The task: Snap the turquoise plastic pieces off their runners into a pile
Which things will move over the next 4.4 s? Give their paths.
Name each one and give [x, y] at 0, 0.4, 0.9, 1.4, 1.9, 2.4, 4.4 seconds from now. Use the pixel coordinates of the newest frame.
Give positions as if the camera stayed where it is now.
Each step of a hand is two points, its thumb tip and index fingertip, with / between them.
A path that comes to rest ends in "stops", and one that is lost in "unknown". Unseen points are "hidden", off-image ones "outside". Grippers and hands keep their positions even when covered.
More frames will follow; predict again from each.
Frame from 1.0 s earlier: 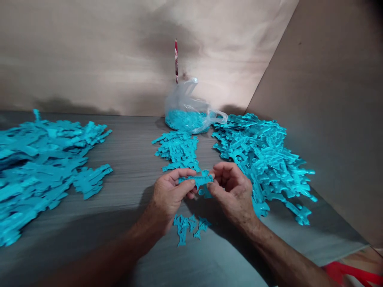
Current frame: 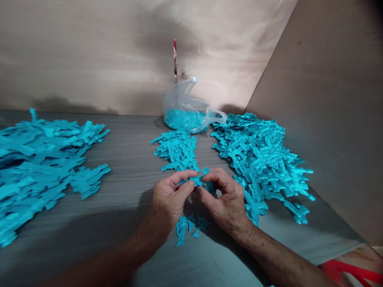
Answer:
flat turquoise plastic piece: [196, 179] [195, 179] [195, 179] [184, 169] [178, 167] stops
left hand: [196, 183]/[197, 175] [195, 181]/[196, 174] [195, 180]/[195, 173] [182, 168]/[180, 163] [179, 171]/[183, 168] [201, 267]/[217, 217] [214, 231]/[214, 224]
right hand: [201, 188]/[204, 185] [199, 189]/[205, 185] [198, 189]/[204, 183] [208, 180]/[211, 176] [204, 209]/[202, 207] [212, 186]/[207, 186] [183, 114]/[185, 111]

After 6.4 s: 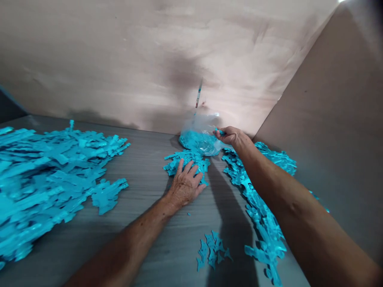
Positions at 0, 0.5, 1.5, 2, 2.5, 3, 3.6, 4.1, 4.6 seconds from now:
handful of small turquoise plastic clips: [220, 132] [212, 214] [197, 255] [205, 253] [215, 255] [222, 261] [220, 263] [217, 266] [217, 266]
flat turquoise plastic piece: [264, 259] [264, 259] [264, 259] [264, 259] [264, 259] [254, 250] [232, 234] [239, 241] [239, 241]
left hand: [204, 185]/[203, 178] [187, 174]/[190, 172] [184, 190]/[187, 190] [193, 199]/[203, 202] [223, 259]/[223, 229] outside/[239, 257] [223, 278]/[221, 269] [205, 232]/[210, 232] [206, 249]/[207, 241]
right hand: [219, 117]/[217, 117] [206, 207]/[205, 203] [203, 242]/[195, 240] [208, 224]/[201, 222] [257, 213]/[250, 208] [256, 239]/[255, 223] [237, 226]/[232, 219] [235, 210]/[229, 209] [233, 217]/[230, 223]

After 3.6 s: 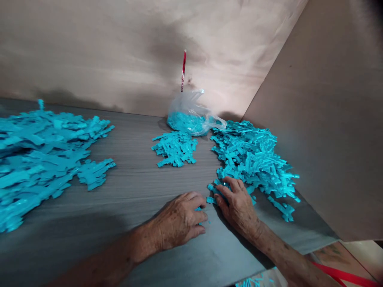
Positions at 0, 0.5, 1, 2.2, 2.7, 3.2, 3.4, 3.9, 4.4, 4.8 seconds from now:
flat turquoise plastic piece: [214, 199] [218, 203] [218, 203] [215, 196] [218, 202] [210, 209] [209, 211] [205, 209] [196, 199] [195, 197]
small turquoise plastic clip: hidden hidden hidden [193, 191] [194, 192] [197, 194] [198, 195] [202, 189] [205, 182] [204, 189]
left hand: [205, 231]/[203, 226] [189, 199]/[194, 199] [190, 212]/[192, 206] [192, 192]/[194, 188] [192, 194]/[193, 191] [196, 195]/[193, 192] [196, 197]/[194, 193] [201, 205]/[197, 192] [196, 198]/[190, 176] [195, 197]/[193, 180]
right hand: [218, 193]/[215, 189] [216, 179]/[211, 179] [215, 186]/[212, 191] [218, 200]/[211, 201] [213, 196]/[212, 191] [201, 193]/[197, 191] [201, 192]/[196, 193] [203, 187]/[201, 187] [208, 182]/[207, 179] [206, 193]/[208, 187]

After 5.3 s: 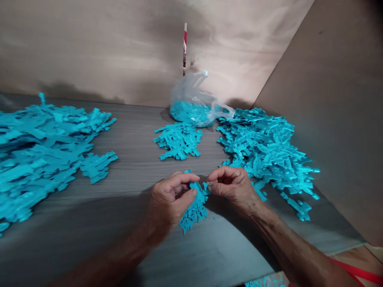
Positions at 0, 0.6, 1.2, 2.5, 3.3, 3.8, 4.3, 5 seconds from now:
flat turquoise plastic piece: [198, 192] [197, 190] [196, 184] [196, 186] [194, 185] [196, 186] stops
left hand: [197, 191]/[199, 181] [198, 188]/[201, 192] [198, 189]/[205, 189] [194, 186]/[187, 166] [194, 183]/[188, 181] [195, 191]/[198, 183] [197, 191]/[197, 190] [197, 191]/[195, 192]
right hand: [208, 188]/[211, 182] [206, 190]/[207, 188] [206, 196]/[198, 192] [221, 176]/[219, 172] [207, 192]/[208, 193] [207, 189]/[207, 189] [205, 191]/[206, 194] [207, 189]/[210, 187]

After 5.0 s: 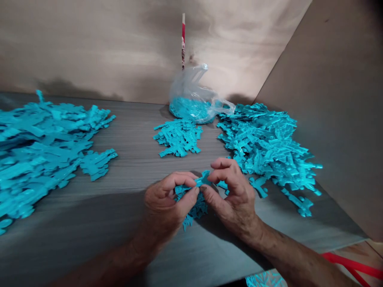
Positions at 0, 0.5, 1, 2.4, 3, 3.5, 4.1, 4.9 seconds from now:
flat turquoise plastic piece: [196, 184] [195, 186] [193, 180] [194, 183] [172, 143] hidden hidden hidden
flat turquoise plastic piece: [223, 186] [223, 186] [223, 186] [223, 186] [223, 186] [219, 183] [227, 188] [205, 187]
left hand: [196, 188]/[194, 189] [195, 189]/[196, 186] [196, 186]/[192, 175] [192, 186]/[194, 178] [168, 148]/[167, 138] [190, 194]/[195, 189] [197, 193]/[198, 194] [193, 182]/[194, 181]
right hand: [207, 186]/[209, 184] [206, 189]/[209, 193] [202, 189]/[201, 181] [198, 189]/[201, 187] [221, 167]/[219, 165] [225, 189]/[220, 185] [228, 186]/[220, 176] [221, 193]/[210, 199]

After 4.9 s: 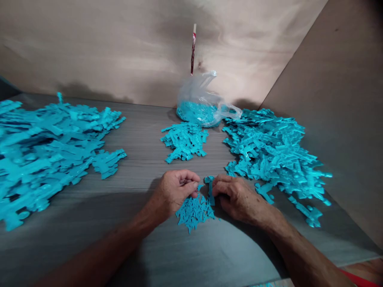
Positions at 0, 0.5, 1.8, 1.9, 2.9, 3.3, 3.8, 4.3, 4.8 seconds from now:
flat turquoise plastic piece: [211, 190] [211, 189] [209, 181] [208, 179] [205, 184] [203, 189] [207, 173] [208, 175] [209, 176]
small turquoise plastic clip: [199, 187] [208, 191] hidden hidden [216, 178] [211, 186] [215, 178] hidden hidden
left hand: [200, 184]/[200, 184] [204, 188]/[207, 184] [208, 181]/[209, 171] [206, 175]/[201, 171] [203, 177]/[197, 173] [209, 182]/[206, 173] [205, 183]/[203, 167] [206, 184]/[207, 170] [205, 185]/[207, 172]
right hand: [227, 197]/[215, 202] [211, 194]/[211, 195] [235, 171]/[236, 176] [232, 172]/[234, 177] [220, 181]/[220, 185] [214, 188]/[217, 193] [218, 179]/[220, 184] [213, 183]/[214, 188] [213, 185]/[213, 192]

